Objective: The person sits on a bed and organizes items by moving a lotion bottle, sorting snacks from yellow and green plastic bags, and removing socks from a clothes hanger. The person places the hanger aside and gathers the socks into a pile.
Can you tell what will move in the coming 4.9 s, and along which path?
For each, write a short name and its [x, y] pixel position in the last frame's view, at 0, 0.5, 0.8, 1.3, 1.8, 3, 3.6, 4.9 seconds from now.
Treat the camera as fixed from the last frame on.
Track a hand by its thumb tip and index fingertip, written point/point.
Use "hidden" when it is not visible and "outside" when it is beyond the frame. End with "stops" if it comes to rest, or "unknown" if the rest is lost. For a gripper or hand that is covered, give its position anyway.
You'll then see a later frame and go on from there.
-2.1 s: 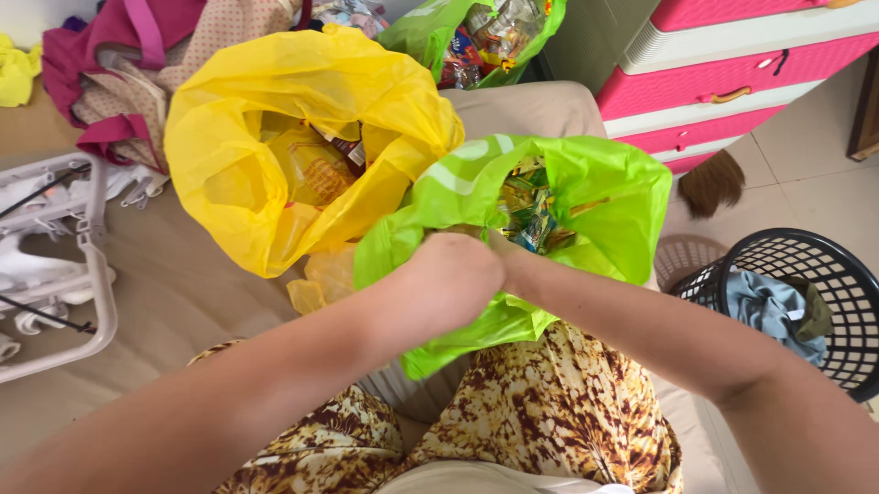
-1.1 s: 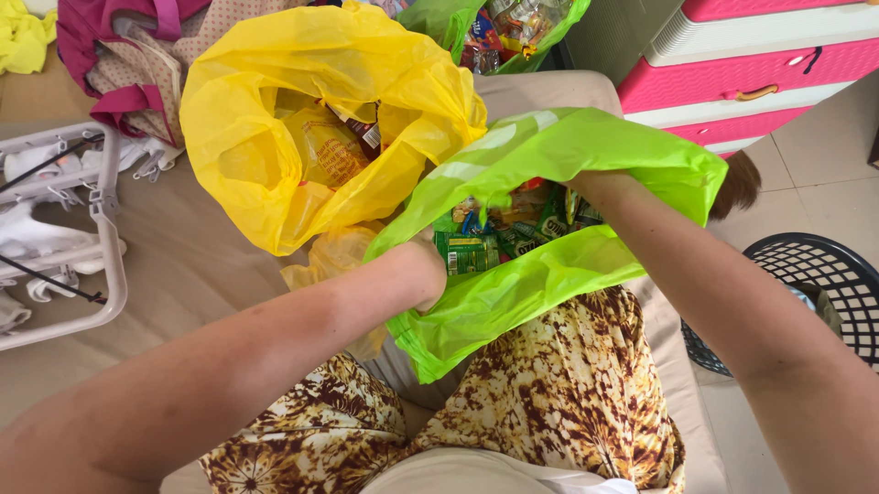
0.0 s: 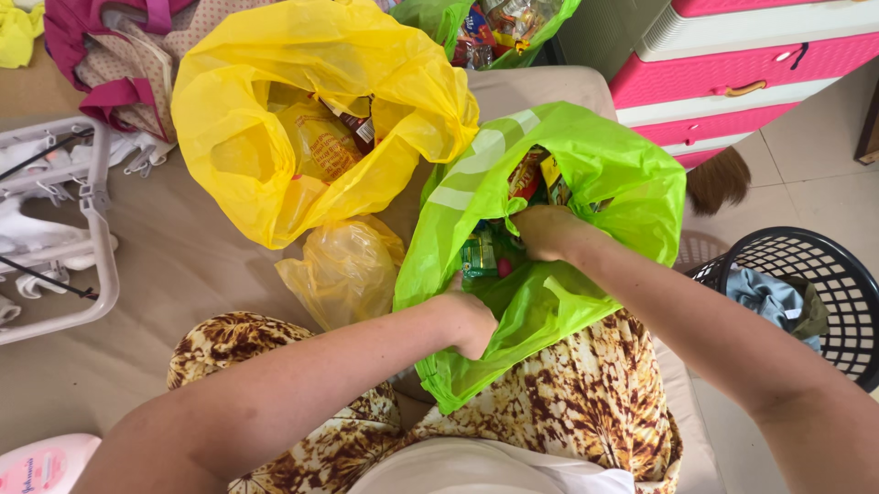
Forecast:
green plastic bag of drink sachets: [536, 240] [529, 204] [534, 199] [514, 196] [545, 185] [576, 214] stops
green shopping bag of snacks: [486, 27] [486, 27] [486, 27] [486, 27] [486, 27] [486, 27] [500, 30] outside
clear biscuit pack with orange-yellow edge: [519, 19] [519, 19] [519, 19] [519, 19] [519, 19] [519, 19] [519, 19] outside
left hand: [460, 346]/[471, 340] [425, 217]/[434, 177] [425, 220]/[434, 159] [446, 136]/[448, 114] [473, 146]/[484, 111] [543, 49]/[557, 24] [474, 66]/[447, 61] unknown
right hand: [528, 251]/[517, 232] [537, 224]/[533, 219] [505, 208]/[499, 176] [483, 270]/[451, 217] [531, 228]/[522, 166] [810, 108]/[717, 42] [537, 96]/[542, 89] outside

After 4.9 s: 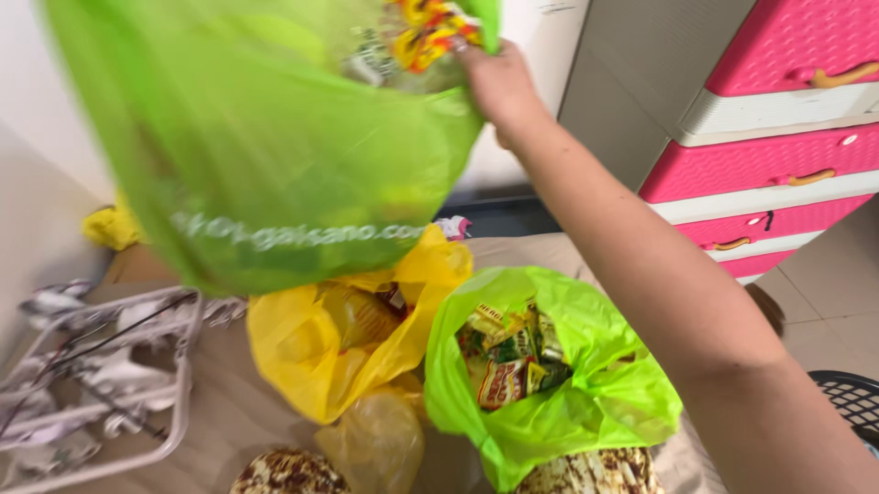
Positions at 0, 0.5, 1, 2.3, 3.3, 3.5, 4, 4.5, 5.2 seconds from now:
green shopping bag of snacks: [282, 137] [96, 344] [184, 393] [240, 401] [262, 360] [270, 357] [252, 369] [229, 398] [244, 404]
clear biscuit pack with orange-yellow edge: [401, 44] [206, 196] [235, 298] [336, 380] [289, 344] [292, 328] [321, 306] [289, 364] [274, 359]
right hand: [460, 48]/[454, 53] [259, 172]/[272, 170] [297, 260]/[303, 240] [352, 413]/[346, 390] [295, 290]/[291, 257] [308, 272]/[291, 248] [335, 244]/[320, 233] [303, 338]/[282, 324] [282, 399]/[264, 334]

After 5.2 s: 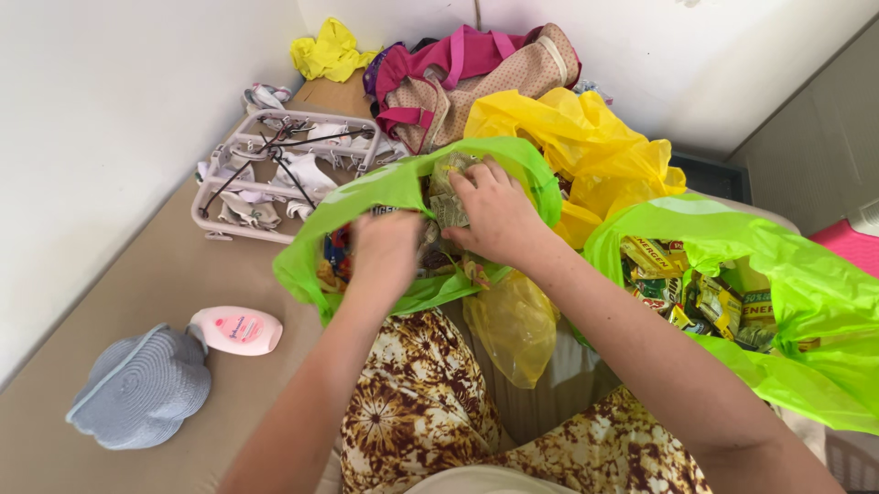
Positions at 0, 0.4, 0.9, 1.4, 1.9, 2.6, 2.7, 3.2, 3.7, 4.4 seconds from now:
green shopping bag of snacks: [412, 231] [394, 234] [390, 238] [433, 235] [436, 223] [448, 226] [447, 227] [439, 231] [420, 235] [458, 228]
clear biscuit pack with orange-yellow edge: [455, 199] [444, 212] [437, 216] [480, 214] [494, 205] [509, 213] [508, 215] [499, 207] [464, 199] [446, 228]
left hand: [405, 240]/[413, 237] [363, 252]/[361, 243] [316, 270]/[311, 271] [417, 212]/[428, 185] [427, 191]/[431, 173] [438, 208]/[447, 185] [433, 227]/[438, 212] [382, 248]/[382, 226] [386, 249]/[381, 255] [614, 90]/[618, 83]
right hand: [449, 237]/[454, 173] [452, 243]/[433, 200] [445, 245]/[431, 208] [505, 213]/[482, 188] [522, 205]/[498, 181] [538, 211]/[513, 186] [541, 215]/[515, 189] [528, 207]/[507, 178] [402, 216]/[400, 205] [590, 270]/[562, 270]

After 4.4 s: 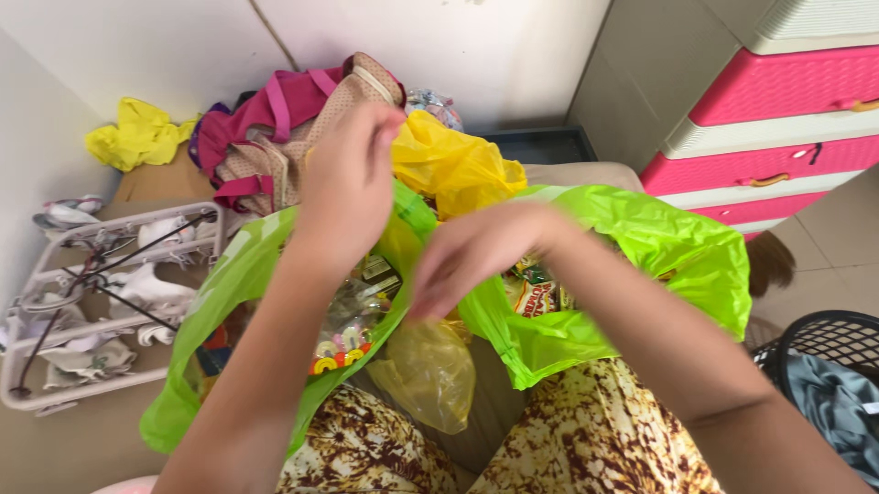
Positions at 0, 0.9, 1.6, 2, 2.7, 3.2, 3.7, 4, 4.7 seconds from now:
green shopping bag of snacks: [288, 322] [264, 333] [278, 329] [278, 329] [278, 329] [278, 329] [285, 324] [252, 326] [278, 307]
large yellow plastic bag: [450, 167] [430, 208] [421, 202] [425, 188] [431, 192] [418, 187] stops
red and brown snack pack: [404, 205] [404, 205] [422, 201] [424, 207] [614, 168] [452, 293] [229, 349] [242, 278] [273, 265]
left hand: [386, 131]/[388, 122] [401, 309]/[393, 302] [383, 243]/[358, 218] [384, 225]/[369, 162] [411, 218]/[417, 160] [293, 319]/[296, 296] [178, 289]/[166, 242] [200, 311]/[203, 263] [283, 274]/[254, 239]
right hand: [442, 312]/[423, 315] [461, 242]/[448, 232] [424, 225]/[436, 183] [441, 233]/[431, 200] [602, 212]/[621, 136] [478, 307]/[481, 237] [268, 346]/[237, 327] [235, 320]/[212, 281] [401, 184]/[412, 199]

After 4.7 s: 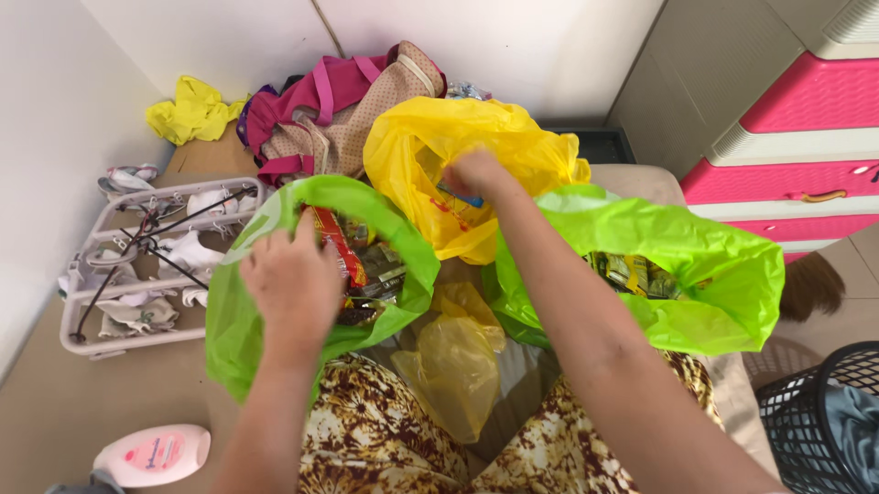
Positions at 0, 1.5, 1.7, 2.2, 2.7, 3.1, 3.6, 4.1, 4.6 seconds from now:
green shopping bag of snacks: [323, 281] [309, 280] [305, 290] [285, 305] [258, 247] [151, 294] outside outside outside
red and brown snack pack: [334, 247] [334, 247] [334, 247] [297, 277] [253, 215] hidden hidden hidden hidden
small blue snack packet: [460, 191] [339, 266] [282, 297] [242, 336] [186, 277] hidden hidden hidden outside
lilac plastic clip hanger with socks: [158, 261] [158, 261] [158, 261] [158, 261] [158, 261] [158, 261] [158, 261] [158, 261] [171, 273]
left hand: [330, 249]/[306, 214] [279, 344]/[199, 308] [231, 371]/[200, 381] [123, 309]/[151, 312] [160, 107]/[177, 112] outside outside outside [136, 264]/[121, 267]
right hand: [443, 172]/[452, 188] [384, 258]/[367, 243] [321, 290]/[309, 271] [402, 229]/[423, 185] [273, 61]/[282, 50] outside outside [190, 351]/[193, 329] [328, 351]/[326, 329]

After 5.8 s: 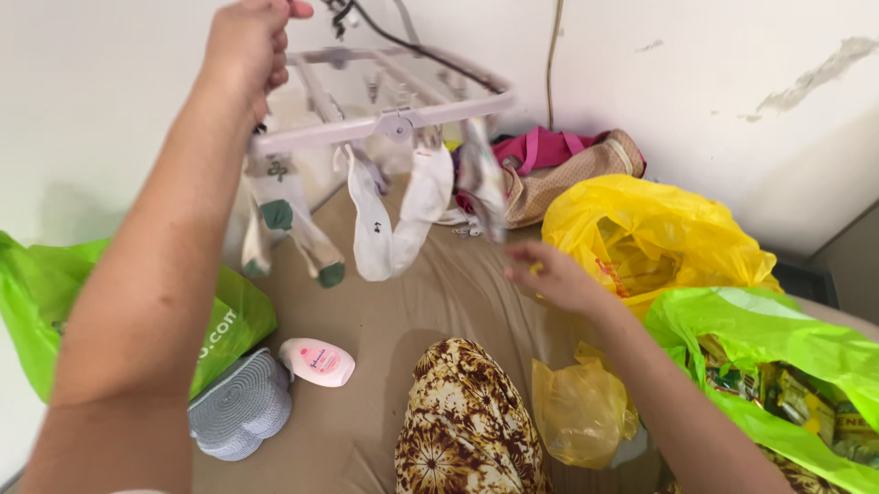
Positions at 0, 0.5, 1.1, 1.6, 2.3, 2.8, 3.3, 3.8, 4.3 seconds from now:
lilac plastic clip hanger with socks: [378, 99] [371, 93] [343, 154] [349, 180] [335, 179] [370, 278] [349, 355] [360, 349] [387, 345]
off-white sock: [429, 192] [472, 228] [445, 256] [447, 272] [469, 330] [469, 330] hidden hidden hidden
left hand: [281, 0]/[301, 17] outside [300, 82]/[321, 81] [306, 98]/[326, 94] [279, 77]/[298, 73] [324, 184]/[337, 182] [354, 320]/[365, 311] [361, 307]/[370, 322] [344, 228]/[342, 223]
right hand: [509, 275]/[509, 255] [464, 158]/[478, 125] [465, 190]/[453, 169] [459, 194]/[463, 180] [465, 197]/[461, 181] [503, 262]/[487, 243] [425, 264]/[415, 249] [397, 288]/[424, 242] [397, 283]/[397, 274]

